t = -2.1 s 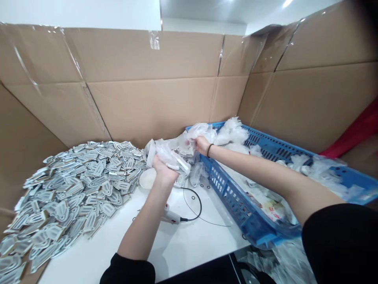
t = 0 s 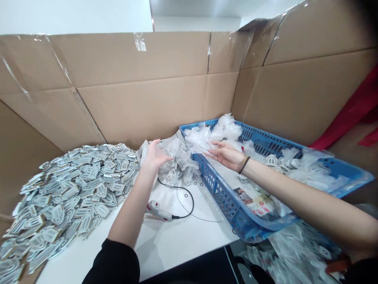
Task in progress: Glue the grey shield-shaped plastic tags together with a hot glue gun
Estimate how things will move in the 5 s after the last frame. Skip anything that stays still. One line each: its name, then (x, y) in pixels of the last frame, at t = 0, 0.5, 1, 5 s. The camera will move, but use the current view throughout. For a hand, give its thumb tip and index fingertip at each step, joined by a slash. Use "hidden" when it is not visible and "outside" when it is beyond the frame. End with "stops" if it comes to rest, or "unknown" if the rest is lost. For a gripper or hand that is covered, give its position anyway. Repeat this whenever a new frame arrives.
empty clear plastic bag: (200, 140) (179, 140) (154, 153) hidden
right hand: (209, 152)/(210, 142) (189, 137)/(191, 130) (157, 148)/(157, 143) (251, 133)/(255, 132)

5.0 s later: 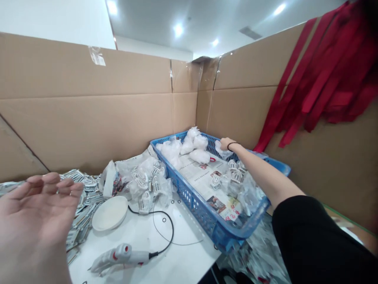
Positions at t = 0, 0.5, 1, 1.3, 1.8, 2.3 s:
small crumpled plastic bag: (223, 150) (166, 204) (117, 208) (38, 226) (1, 220) outside
right hand: (214, 145)/(216, 143) (167, 206)/(158, 199) (150, 176)/(146, 173) (144, 154)/(140, 156) (147, 155)/(146, 156) (127, 167)/(129, 164)

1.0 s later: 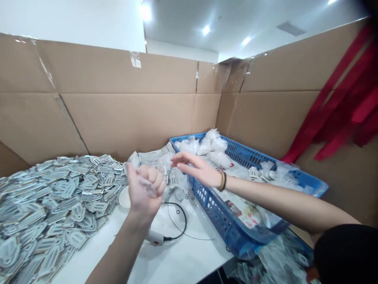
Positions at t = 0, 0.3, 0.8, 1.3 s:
small crumpled plastic bag: (148, 187) (97, 187) (77, 177) (64, 181)
left hand: (132, 156)/(142, 181) (66, 158)/(80, 186) (41, 160)/(69, 186) (28, 161)/(61, 192)
right hand: (174, 166)/(170, 164) (164, 148)/(160, 150) (166, 150)/(165, 151) (147, 158)/(149, 156)

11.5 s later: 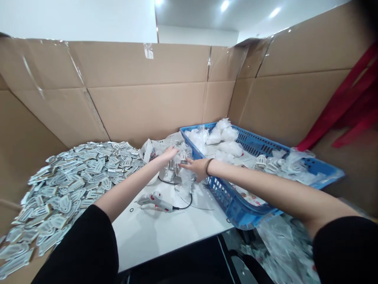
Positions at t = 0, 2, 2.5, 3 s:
white hot glue gun: (155, 201) (153, 200) (194, 161) (196, 164)
right hand: (199, 183)/(178, 164) (153, 209)/(155, 205) (182, 168)/(180, 172) (186, 170)/(183, 173)

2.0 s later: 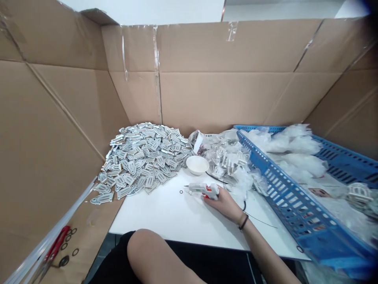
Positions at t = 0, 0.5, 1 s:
white hot glue gun: (206, 190) (278, 164) (271, 169)
right hand: (205, 198)/(207, 195) (258, 168)/(251, 171) (256, 171)/(248, 174)

